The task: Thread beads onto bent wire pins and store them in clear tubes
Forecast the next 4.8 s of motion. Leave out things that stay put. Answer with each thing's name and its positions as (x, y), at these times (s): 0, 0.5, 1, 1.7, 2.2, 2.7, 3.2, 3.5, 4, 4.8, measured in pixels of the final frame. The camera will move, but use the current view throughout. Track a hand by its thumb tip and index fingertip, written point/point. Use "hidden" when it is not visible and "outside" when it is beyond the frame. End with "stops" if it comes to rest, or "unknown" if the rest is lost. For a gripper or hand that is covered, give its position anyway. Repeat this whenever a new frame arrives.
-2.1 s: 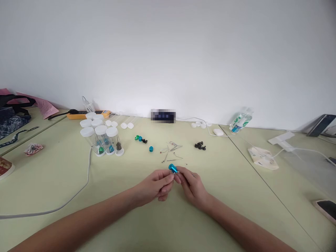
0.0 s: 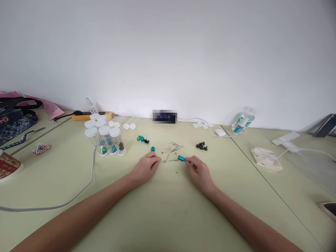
metallic blue bead assembly on a pin: (181, 159) (183, 157) (182, 157) (188, 154) (191, 153) (183, 158) (175, 169) stops
small black bead fitting: hidden hidden hidden hidden (200, 145) (172, 161) (169, 169) stops
left hand: (159, 161)/(163, 163) (153, 153)/(157, 152) (144, 147)/(143, 138) (163, 148)/(166, 140) (202, 150)/(203, 147) (172, 164)/(170, 163) (167, 169)/(170, 170) (168, 170)/(168, 168) (168, 169)/(168, 168) (169, 173)/(169, 167)
right hand: (187, 161)/(182, 162) (188, 160)/(183, 161) (186, 161)/(183, 160) (192, 157)/(188, 158) (194, 157)/(189, 155) (187, 160)/(183, 160) (181, 169)/(175, 169) (180, 171)/(174, 170) (179, 170)/(175, 169) (179, 172)/(177, 174)

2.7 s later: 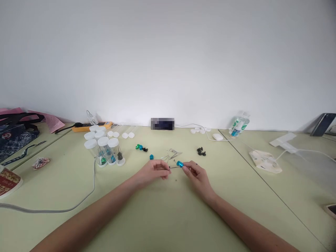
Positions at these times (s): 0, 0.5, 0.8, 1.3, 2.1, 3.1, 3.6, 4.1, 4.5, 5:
metallic blue bead assembly on a pin: (180, 165) (173, 176) stops
small black bead fitting: (169, 169) (166, 177) stops
left hand: (170, 171)/(168, 171) (165, 176)/(167, 177) (166, 178)/(166, 176) (166, 176)/(166, 175) (167, 181)/(167, 174) (166, 176)/(169, 177) (166, 176)/(169, 175) stops
right hand: (184, 167)/(180, 167) (178, 176)/(173, 177) (177, 178)/(172, 177) (177, 177)/(174, 177) (177, 179)/(175, 182) (176, 179)/(174, 181) (176, 178)/(175, 180) (176, 179)/(174, 182) (176, 178)/(174, 182) (176, 178)/(176, 184)

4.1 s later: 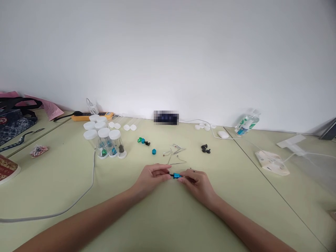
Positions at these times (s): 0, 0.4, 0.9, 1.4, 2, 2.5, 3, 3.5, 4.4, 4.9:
left hand: (171, 176)/(172, 168) (170, 174)/(173, 170) (172, 176)/(173, 171) (171, 175)/(173, 174) (171, 176)/(172, 175) (172, 177)/(169, 174) (172, 176)/(173, 173) (172, 174)/(174, 174) (172, 173)/(172, 172) (170, 170)/(170, 176)

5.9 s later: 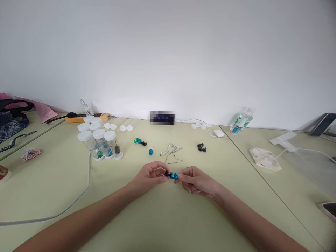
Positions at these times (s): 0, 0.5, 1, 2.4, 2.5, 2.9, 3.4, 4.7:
left hand: (168, 178)/(169, 172) (166, 171)/(169, 172) (168, 176)/(169, 171) (169, 174)/(169, 173) (168, 172)/(169, 173) (168, 175)/(169, 172) stops

